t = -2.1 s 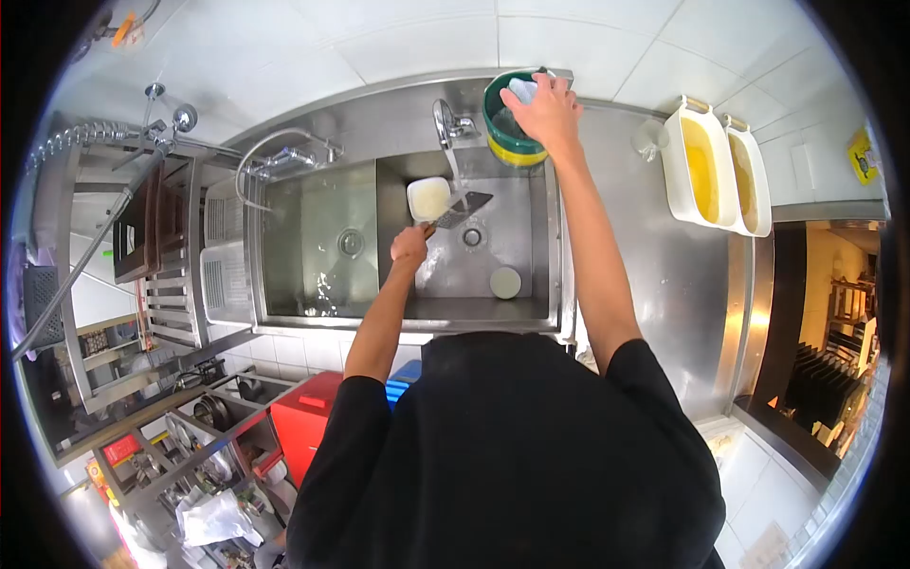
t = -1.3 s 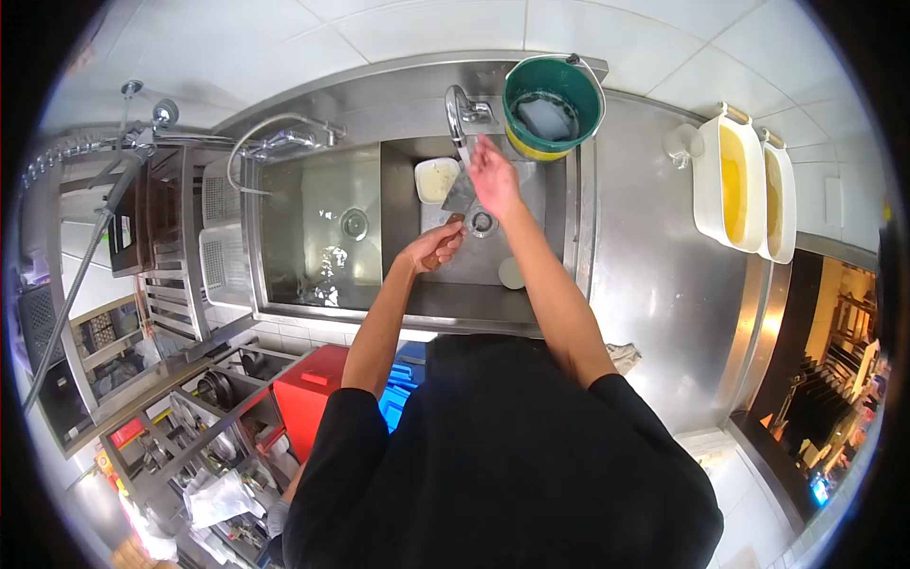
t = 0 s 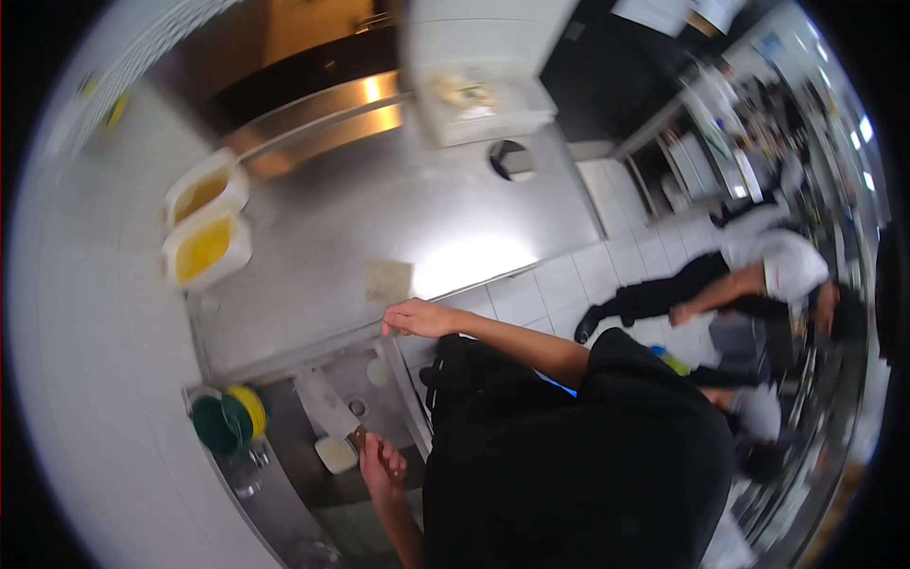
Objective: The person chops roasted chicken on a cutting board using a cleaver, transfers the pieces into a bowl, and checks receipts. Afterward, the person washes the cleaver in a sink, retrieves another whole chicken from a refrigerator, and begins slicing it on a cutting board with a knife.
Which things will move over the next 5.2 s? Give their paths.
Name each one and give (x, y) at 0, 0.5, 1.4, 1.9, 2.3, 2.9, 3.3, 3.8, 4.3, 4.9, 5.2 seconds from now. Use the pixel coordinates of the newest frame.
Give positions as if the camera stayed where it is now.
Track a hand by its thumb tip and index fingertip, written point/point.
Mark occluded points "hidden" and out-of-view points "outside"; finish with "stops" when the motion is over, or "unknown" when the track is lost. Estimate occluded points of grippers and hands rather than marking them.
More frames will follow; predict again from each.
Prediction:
cleaver with wooden handle: (331, 410) (617, 224) (718, 177) (751, 177) (779, 215) (796, 266) (803, 293) (799, 309) (791, 313) (791, 318) hidden
left hand: (367, 437)/(378, 442) (611, 263)/(611, 278) (714, 178)/(715, 182) (749, 174)/(746, 175) (778, 215)/(775, 215) (796, 266)/(794, 266) (809, 280)/(804, 282) (803, 266)/(801, 269) (799, 257)/(797, 259) (792, 247)/(788, 249) (790, 246)/(787, 247)
right hand: (387, 323)/(389, 336) (650, 266)/(639, 277) (724, 231)/(724, 232) (688, 254)/(686, 256) (740, 261)/(736, 266) (794, 267)/(790, 262) (804, 293)/(800, 291) (800, 309)/(799, 308) (789, 305)/(789, 306) (790, 311)/(788, 314) (802, 281)/(800, 288)

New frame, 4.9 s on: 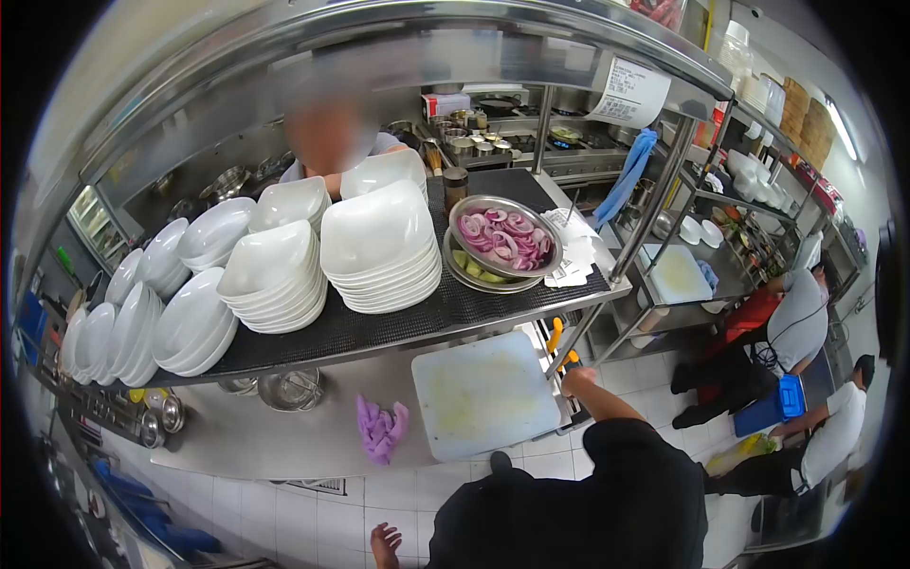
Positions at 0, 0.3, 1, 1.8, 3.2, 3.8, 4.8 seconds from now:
left hand: (375, 527)/(384, 523) (389, 532)/(393, 531) (280, 517)/(288, 515) (180, 544)/(186, 543) (62, 445)/(64, 446) (86, 447)/(88, 448) (57, 386)/(58, 387)
right hand: (569, 394)/(575, 390) (483, 446)/(488, 428) (365, 435)/(361, 422) (146, 476)/(145, 473) (78, 430)/(81, 431) (65, 390)/(67, 390) (56, 292)/(58, 288)

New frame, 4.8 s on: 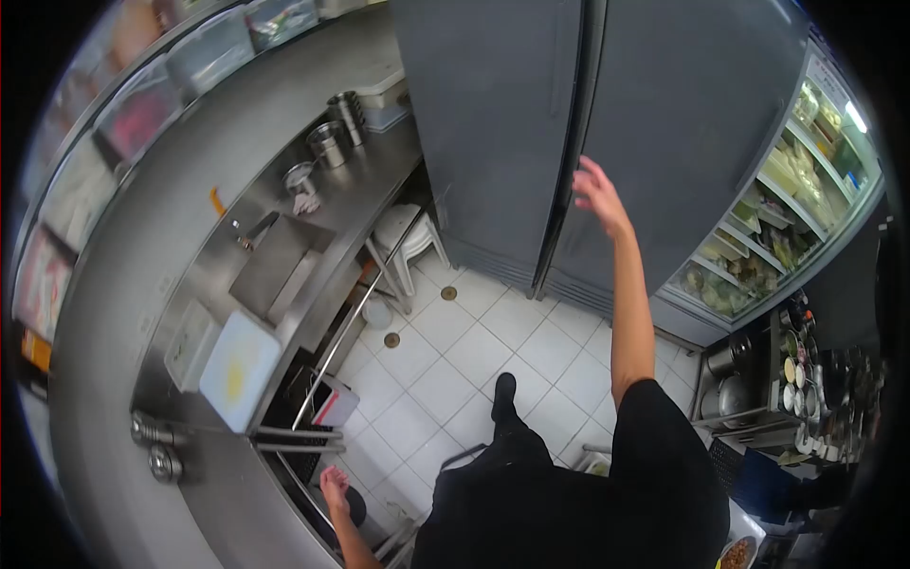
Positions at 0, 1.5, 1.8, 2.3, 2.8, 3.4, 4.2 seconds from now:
grey refrigerator door: (491, 135) (311, 89) (325, 54) stops
steel pot of minced meat: hidden (447, 8) (446, 13) (445, 9) (424, 51) (425, 119) (429, 127)
left hand: (329, 469)/(333, 466) (296, 187)/(278, 192) (372, 122)/(368, 120) (428, 67)/(439, 67) (397, 63)/(419, 75) (404, 130)/(416, 140) (405, 136)/(419, 147)
right hand: (579, 179)/(580, 161) (464, 28)/(466, 15) (452, 15)/(464, 10) outside/(469, 2) (427, 74)/(435, 65) (478, 23)/(463, 22) (473, 32)/(453, 28)

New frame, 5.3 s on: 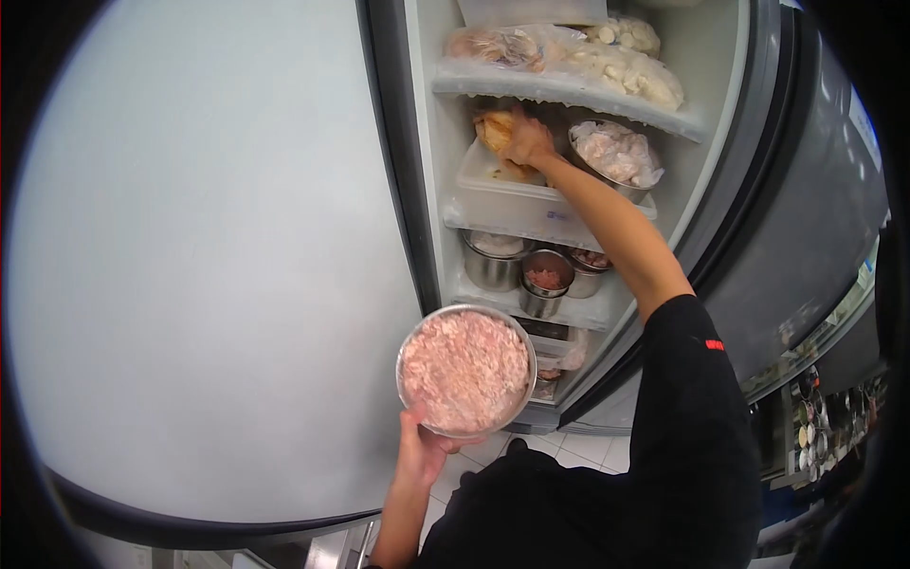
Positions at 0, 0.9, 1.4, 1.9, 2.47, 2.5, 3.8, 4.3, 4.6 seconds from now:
steel pot of minced meat: (465, 370) (508, 147) (500, 142) (536, 141) (537, 143) (538, 143) (519, 156) stops
whole roasted chicken: (502, 134) (751, 225) (753, 323) (736, 325) (730, 345) (731, 345) (667, 368) (645, 346) (624, 351)
left hand: (419, 403)/(442, 381) (452, 122)/(466, 165) (478, 108)/(466, 141) (549, 105)/(511, 126) (541, 97)/(516, 118) (541, 97)/(517, 117) (526, 165)/(522, 110) (506, 150)/(491, 119) (479, 270)/(475, 262)
right hand: (504, 156)/(518, 116) (723, 257)/(764, 213) (740, 349)/(768, 302) (727, 351)/(748, 307) (727, 373)/(742, 326) (728, 373)/(743, 326) (674, 390)/(685, 346) (645, 363)/(664, 322) (625, 366)/(643, 322)

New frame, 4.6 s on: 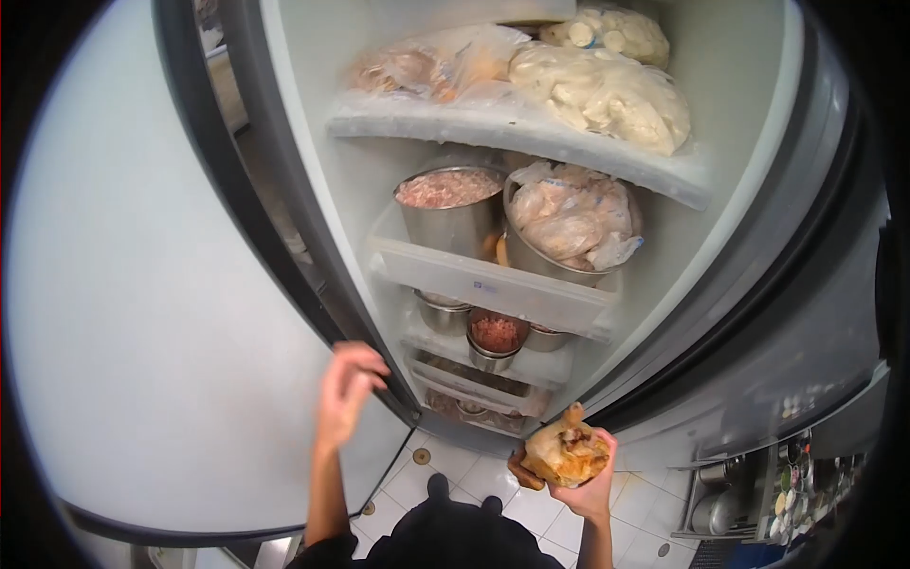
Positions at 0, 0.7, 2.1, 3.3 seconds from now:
whole roasted chicken: (563, 452) outside outside outside
long knife with orange handle: hidden (133, 537) (127, 431) outside
left hand: (370, 378)/(375, 358) outside outside outside
right hand: (550, 483)/(591, 430) outside (148, 413)/(143, 412) (188, 540)/(181, 546)

